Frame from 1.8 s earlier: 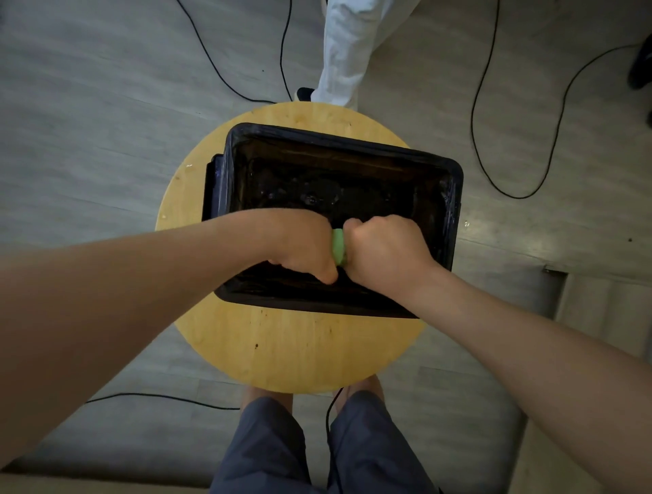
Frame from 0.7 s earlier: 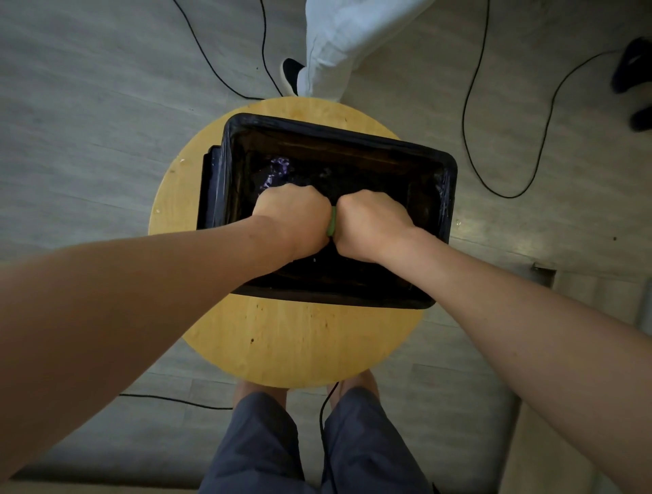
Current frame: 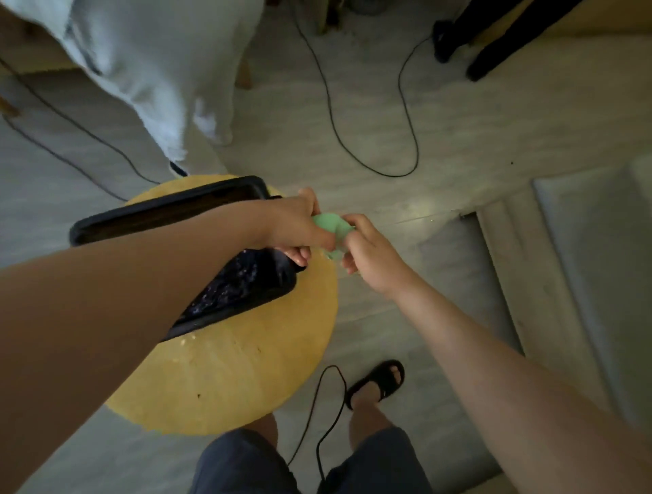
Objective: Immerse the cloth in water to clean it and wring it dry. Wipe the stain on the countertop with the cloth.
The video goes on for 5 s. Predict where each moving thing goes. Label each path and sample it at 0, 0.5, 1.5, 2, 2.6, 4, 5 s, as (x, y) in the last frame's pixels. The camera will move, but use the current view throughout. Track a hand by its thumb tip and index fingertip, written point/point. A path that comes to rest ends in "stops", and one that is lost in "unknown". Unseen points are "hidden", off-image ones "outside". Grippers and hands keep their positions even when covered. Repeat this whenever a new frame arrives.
green cloth: (332, 230) outside outside outside outside (615, 194) (595, 202)
left hand: (335, 246)/(321, 219) outside outside outside outside (633, 157)/(623, 161) (598, 197)/(611, 189)
right hand: (346, 236)/(333, 228) outside outside outside outside outside (595, 201)/(609, 199)

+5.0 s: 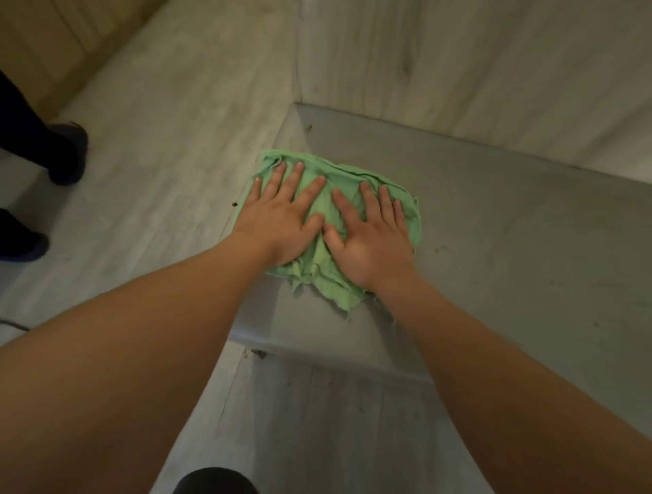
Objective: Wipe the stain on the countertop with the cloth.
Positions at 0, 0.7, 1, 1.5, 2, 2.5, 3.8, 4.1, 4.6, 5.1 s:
green cloth: (328, 219) (349, 155) (345, 152) (381, 154) (375, 196) (352, 303) (317, 143) (311, 147) (298, 186) (356, 327)
left hand: (320, 212)/(320, 172) (342, 140)/(334, 111) (346, 129)/(331, 110) (380, 136)/(377, 115) (371, 195)/(366, 159) (352, 310)/(362, 259) (248, 198)/(254, 211) (247, 199)/(253, 215) (206, 187)/(213, 203) (290, 221)/(278, 219)
right hand: (326, 225)/(337, 189) (347, 167)/(357, 138) (341, 155)/(351, 127) (391, 157)/(402, 131) (382, 210)/(396, 174) (359, 339)/(374, 271) (307, 131)/(309, 107) (285, 131)/(289, 110) (263, 187)/(265, 162) (366, 376)/(362, 314)

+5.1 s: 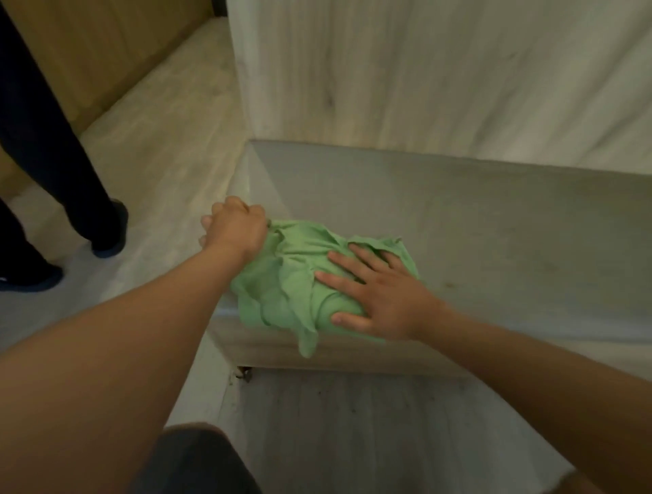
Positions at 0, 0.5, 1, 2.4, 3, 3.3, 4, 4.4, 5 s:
green cloth: (318, 280) (408, 281) (414, 198) (384, 261) (329, 197) (286, 250) (496, 273) (497, 202) (446, 187)
left hand: (251, 208)/(242, 214) (346, 203)/(335, 206) (347, 220)/(324, 178) (283, 207)/(287, 199) (254, 228)/(246, 216) (211, 208)/(205, 213) (421, 196)/(408, 195) (417, 198)/(411, 189) (416, 198)/(402, 196)
right hand: (334, 316)/(322, 271) (398, 287)/(391, 248) (386, 179)/(398, 163) (351, 268)/(343, 234) (287, 186)/(298, 166) (249, 273)/(237, 236) (476, 260)/(474, 228) (473, 178)/(489, 167) (442, 171)/(436, 161)

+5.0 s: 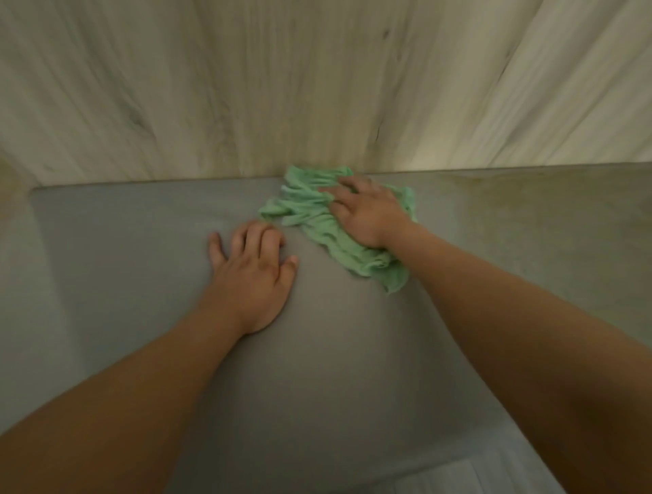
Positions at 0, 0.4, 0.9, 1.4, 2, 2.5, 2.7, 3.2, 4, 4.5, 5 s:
green cloth: (346, 219) (363, 223) (358, 382) (509, 337) (473, 214) (402, 211) (485, 202) (458, 265) (516, 375) (582, 347) (600, 343)
left hand: (294, 256)/(281, 248) (291, 256)/(280, 248) (301, 234)/(286, 235) (387, 243)/(367, 235) (382, 241)/(367, 224) (382, 241)/(368, 222) (381, 243)/(369, 227) (386, 241)/(369, 232) (498, 294)/(489, 281) (553, 299)/(537, 290) (568, 304)/(541, 278)
right hand: (336, 200)/(329, 185) (322, 212)/(335, 186) (312, 407)/(302, 340) (473, 314)/(477, 267) (442, 187)/(463, 171) (386, 194)/(382, 180) (469, 181)/(487, 174) (424, 251)/(433, 225) (508, 372)/(503, 326) (623, 315)/(613, 286) outside/(631, 279)

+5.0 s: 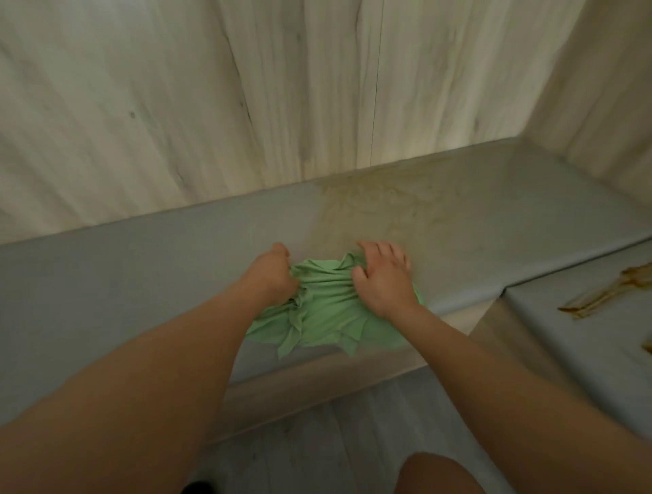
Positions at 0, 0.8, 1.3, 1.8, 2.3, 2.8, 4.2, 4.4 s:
green cloth: (331, 304) (329, 278) (310, 301) (327, 253) (324, 209) (344, 190) (254, 267) (323, 226)
left hand: (295, 277)/(284, 261) (289, 309)/(287, 310) (254, 258)/(253, 270) (256, 233)/(249, 234) (275, 257)/(247, 225) (271, 264)/(248, 226) (157, 246)/(158, 251) (172, 252)/(176, 255)
right hand: (358, 267)/(362, 250) (377, 311)/(385, 309) (272, 320)/(273, 277) (297, 238)/(318, 209) (296, 191)/(308, 174) (313, 181)/(337, 171) (236, 287)/(230, 254) (284, 237)/(303, 200)

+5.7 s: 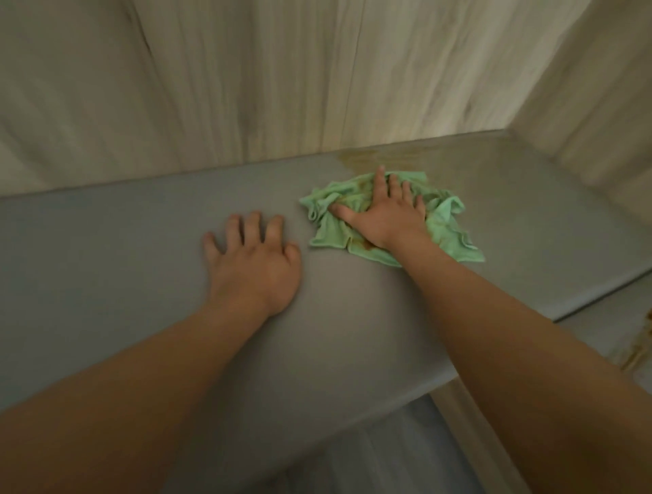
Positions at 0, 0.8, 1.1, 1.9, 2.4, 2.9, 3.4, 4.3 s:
green cloth: (387, 217) (307, 186) (404, 172) (348, 189) (376, 325) (493, 244) (443, 160) (437, 165)
left hand: (289, 238)/(278, 216) (291, 239)/(277, 212) (292, 240)/(278, 213) (291, 235)/(264, 204) (289, 219)/(276, 210) (365, 217)/(350, 202) stops
right hand: (332, 204)/(382, 169) (279, 190)/(279, 167) (366, 165)/(391, 150) (327, 197)/(332, 172) (367, 363)/(351, 294) (453, 233)/(495, 209) (400, 155)/(444, 138) (408, 163)/(419, 149)

